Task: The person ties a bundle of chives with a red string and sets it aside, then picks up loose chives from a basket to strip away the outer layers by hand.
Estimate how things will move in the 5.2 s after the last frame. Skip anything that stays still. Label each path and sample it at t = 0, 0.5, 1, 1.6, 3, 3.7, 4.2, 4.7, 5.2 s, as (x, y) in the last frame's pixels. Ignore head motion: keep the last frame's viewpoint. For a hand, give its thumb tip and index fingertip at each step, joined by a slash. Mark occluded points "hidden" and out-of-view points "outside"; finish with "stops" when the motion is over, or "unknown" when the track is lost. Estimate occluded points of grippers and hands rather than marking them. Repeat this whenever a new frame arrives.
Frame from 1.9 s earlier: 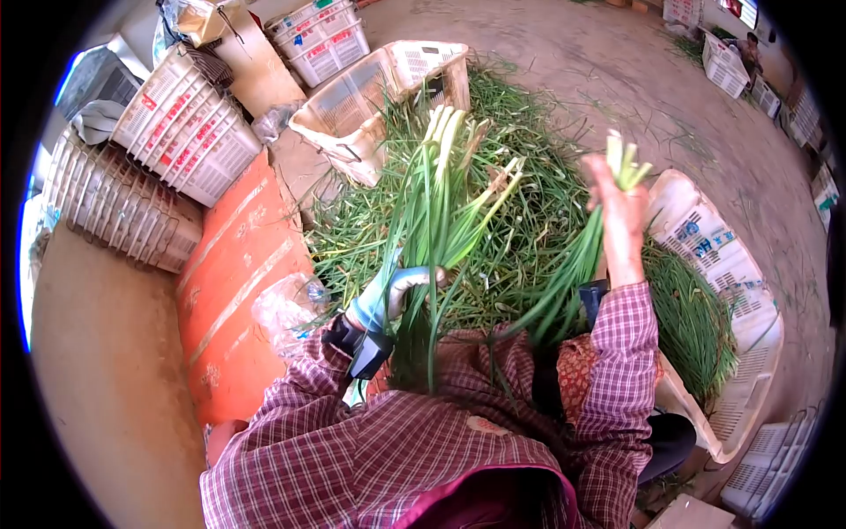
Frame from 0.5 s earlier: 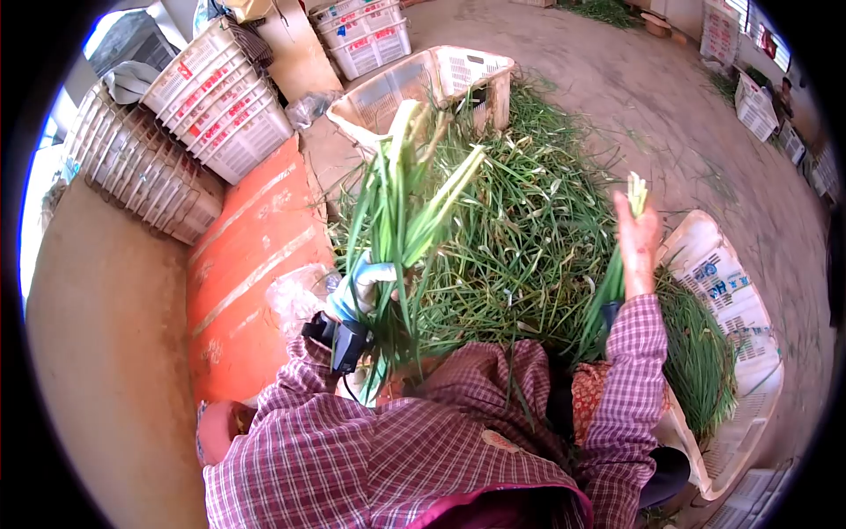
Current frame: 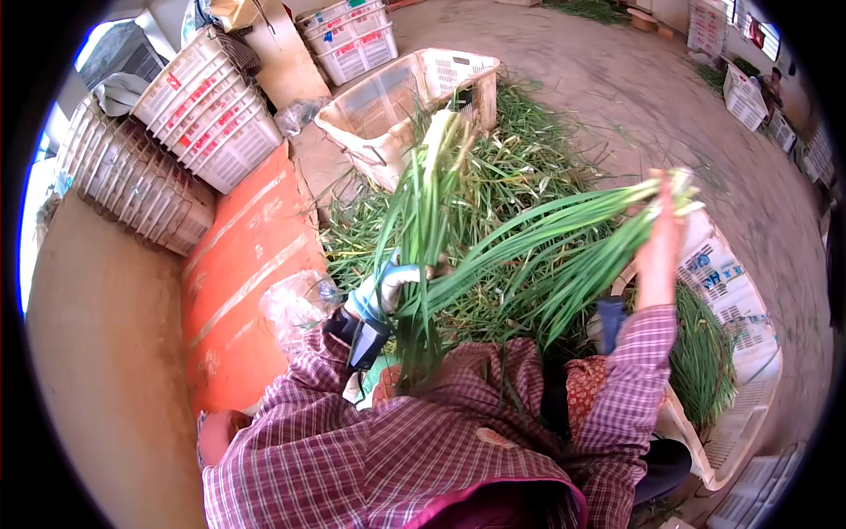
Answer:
bunch of peeled chives: (601, 258) (545, 269) (587, 273) (535, 221) (534, 226) (536, 283) (539, 278) (538, 291) (524, 282)
bunch of unpeeled chives: (423, 238) (454, 238) (441, 235) (445, 236) (432, 241) (407, 221) (452, 233) (458, 225) (468, 232)
left hand: (427, 268)/(440, 252) (449, 285)/(468, 270) (441, 265)/(445, 267) (439, 275)/(447, 250) (422, 279)/(432, 259) (415, 258)/(425, 244) (450, 272)/(461, 263) (460, 273)/(466, 263) (474, 259)/(491, 262)
right hand: (667, 177)/(653, 173) (521, 188)/(519, 185) (572, 189)/(574, 192) (515, 221)/(522, 213) (527, 226)/(541, 209) (531, 201)/(529, 195) (560, 191)/(552, 202) (547, 211)/(545, 216) (515, 228)/(517, 245)

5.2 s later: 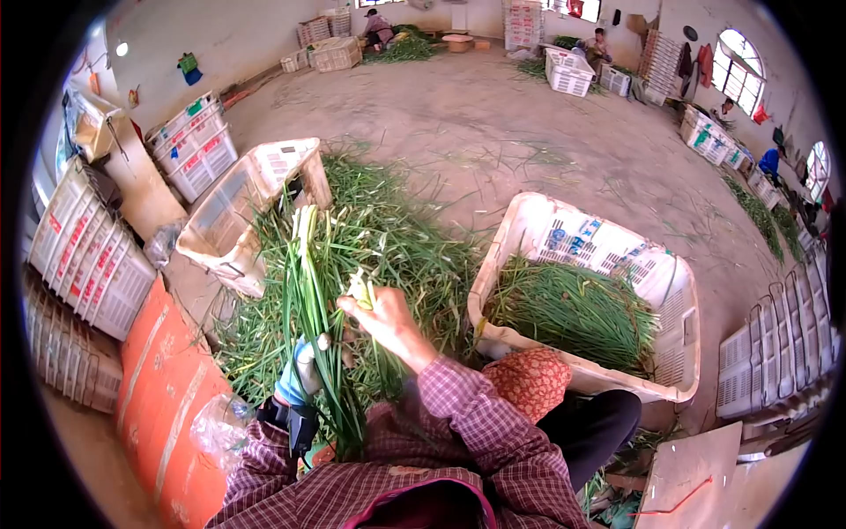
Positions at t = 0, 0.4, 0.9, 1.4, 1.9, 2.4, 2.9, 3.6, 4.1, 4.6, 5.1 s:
bunch of peeled chives: (371, 337) (382, 333) (422, 330) (455, 292) (409, 330) (429, 324) (378, 312) (395, 301) (385, 319) (421, 300) (359, 288)
bunch of unpeeled chives: (312, 315) (326, 313) (315, 314) (311, 313) (306, 320) (291, 326) (301, 320) (301, 315) (329, 315) (290, 317) (307, 314)
left hand: (323, 336)/(343, 331) (342, 334)/(347, 344) (332, 333)/(339, 345) (315, 343)/(326, 330) (320, 358)/(328, 347) (298, 369)/(309, 359) (311, 366)/(320, 351) (317, 340)/(317, 329) (340, 345)/(346, 329) (305, 330)/(306, 323) (321, 333)/(322, 327)
right hand: (344, 297)/(354, 309) (360, 279)/(368, 292) (410, 255)/(408, 262) (508, 211)/(498, 213) (352, 275)/(354, 262) (395, 237)/(400, 229) (349, 241)/(347, 237) (365, 221)/(367, 212) (338, 257)/(342, 250) (398, 217)/(399, 214) (334, 281)/(337, 259)

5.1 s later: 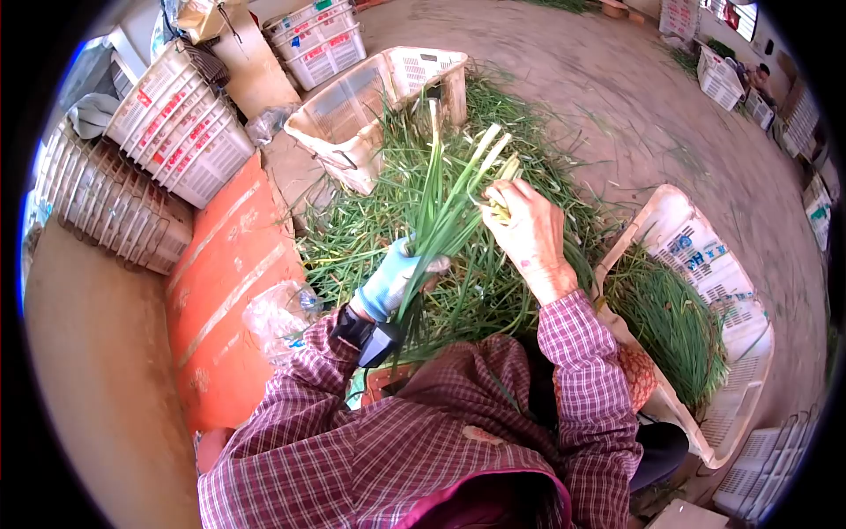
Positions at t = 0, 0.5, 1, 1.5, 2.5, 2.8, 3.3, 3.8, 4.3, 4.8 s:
bunch of peeled chives: (509, 222) (591, 265) (510, 271) (609, 243) (534, 280) (521, 265) (589, 244) (509, 262) (520, 277) (566, 266)
bunch of unpeeled chives: (436, 231) (386, 236) (417, 233) (381, 223) (409, 232) (438, 233) (417, 225) (462, 237) (465, 229) (420, 226)
left hand: (446, 257)/(447, 250) (393, 262)/(396, 258) (430, 263)/(434, 248) (393, 236)/(404, 247) (419, 256)/(427, 255) (447, 266)/(449, 277) (439, 254)/(439, 239) (474, 272)/(472, 244) (482, 219)/(488, 204) (438, 228)/(447, 222)
right hand: (482, 205)/(493, 182) (602, 170)/(614, 164) (478, 180)/(491, 183) (683, 175)/(678, 171) (519, 188)/(524, 187) (524, 174)/(521, 174) (616, 162)/(616, 155) (490, 182)/(509, 181) (505, 201)/(506, 198) (559, 179)/(570, 169)

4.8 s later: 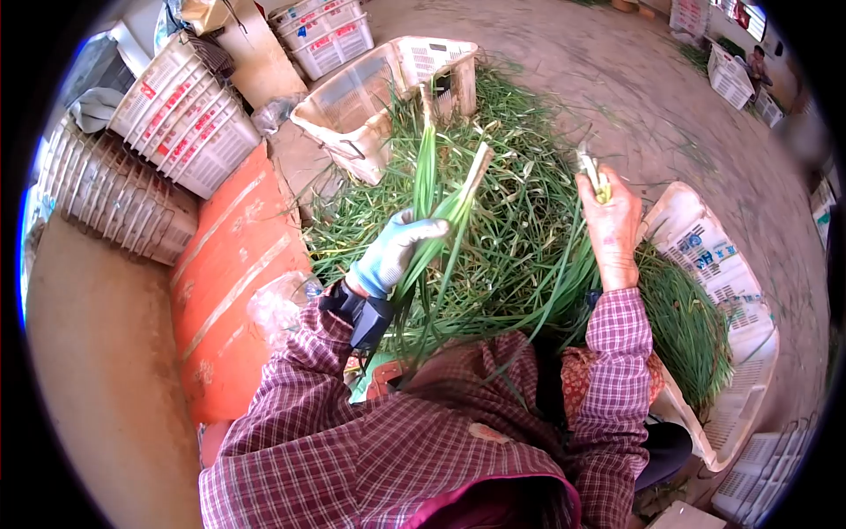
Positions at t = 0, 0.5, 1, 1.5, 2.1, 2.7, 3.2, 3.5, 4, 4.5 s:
bunch of peeled chives: (579, 262) (524, 276) (550, 270) (563, 270) (531, 270) (516, 285) (520, 287) (522, 299) (545, 265) (536, 276)
bunch of unpeeled chives: (430, 218) (451, 219) (431, 227) (437, 239) (467, 236) (460, 206) (470, 205) (470, 192) (488, 225) (498, 216)
left hand: (449, 220)/(458, 214) (467, 223)/(473, 214) (427, 229)/(451, 237) (436, 240)/(458, 254) (486, 245)/(492, 238) (488, 230)/(488, 227) (498, 239)/(499, 232) (497, 223)/(494, 221) (504, 256)/(498, 259) (497, 224)/(495, 225)
right hand: (574, 172)/(585, 162) (495, 205)/(496, 197) (537, 196)/(544, 166) (557, 185)/(559, 178) (514, 197)/(511, 190) (506, 231)/(508, 211) (517, 235)/(515, 211) (511, 254)/(509, 227) (533, 193)/(531, 183) (517, 212)/(519, 201)

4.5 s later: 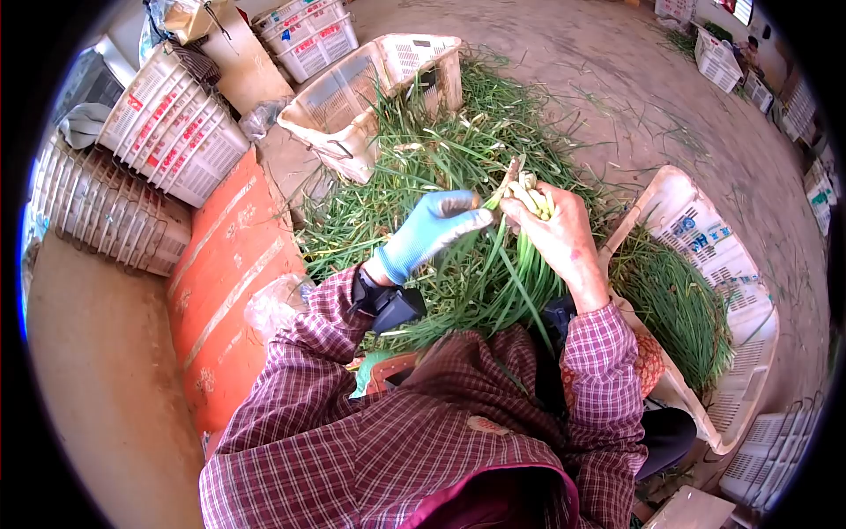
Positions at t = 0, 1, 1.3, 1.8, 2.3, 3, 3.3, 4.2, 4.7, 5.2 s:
bunch of peeled chives: (529, 264) (542, 249) (564, 230) (620, 253) (568, 268) (536, 263) (542, 263) (506, 257) (519, 254) (526, 252)
left hand: (487, 214)/(485, 215) (483, 221)/(473, 235) (479, 236)/(475, 230) (365, 208)/(364, 189) (582, 305)/(595, 258) (562, 285)/(564, 268) (567, 289)/(571, 265) (534, 268)/(542, 245) (542, 283)/(549, 252) (549, 281)/(556, 251)
right hand: (506, 201)/(508, 190) (546, 175)/(544, 169) (596, 139)/(586, 134) (658, 187)/(649, 177) (613, 182)/(609, 171) (591, 214)/(627, 180) (587, 209)/(623, 180) (644, 190)/(647, 169) (583, 202)/(591, 192) (592, 183)/(603, 185)

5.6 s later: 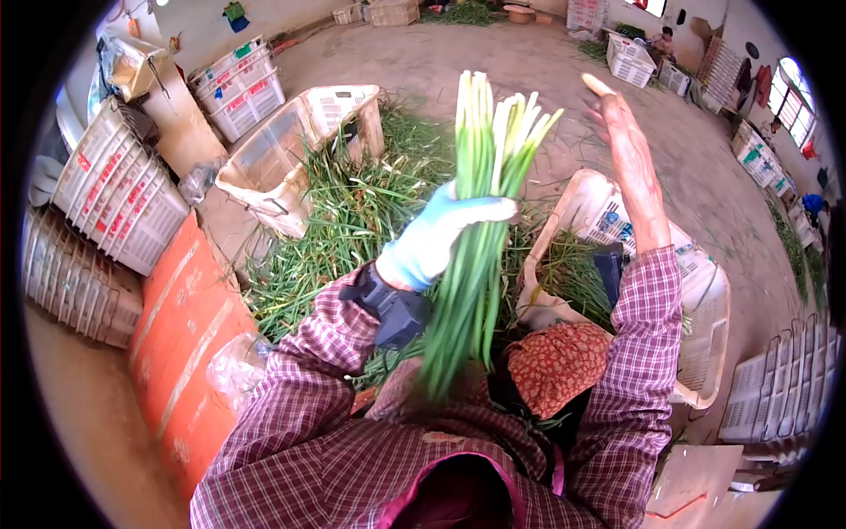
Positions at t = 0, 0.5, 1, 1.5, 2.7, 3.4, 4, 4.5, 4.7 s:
bunch of peeled chives: (478, 231) (537, 315) (530, 320) (470, 146) (720, 258) (690, 515) (673, 526) stops
left hand: (512, 209)/(515, 208) (521, 292)/(542, 297) (568, 247)/(573, 258) (480, 16)/(476, 17) (628, 140)/(661, 127) (642, 277)/(644, 272) (660, 347)/(669, 329) (647, 350)/(666, 331) (640, 356)/(652, 341)
right hand: (608, 98)/(585, 85) (539, 212)/(533, 207) (581, 203)/(554, 175) (496, 287)/(513, 255) (745, 282)/(761, 248) (671, 528)/(703, 516) (698, 434)/(705, 426) (684, 429)/(682, 430) (687, 425)/(684, 426)

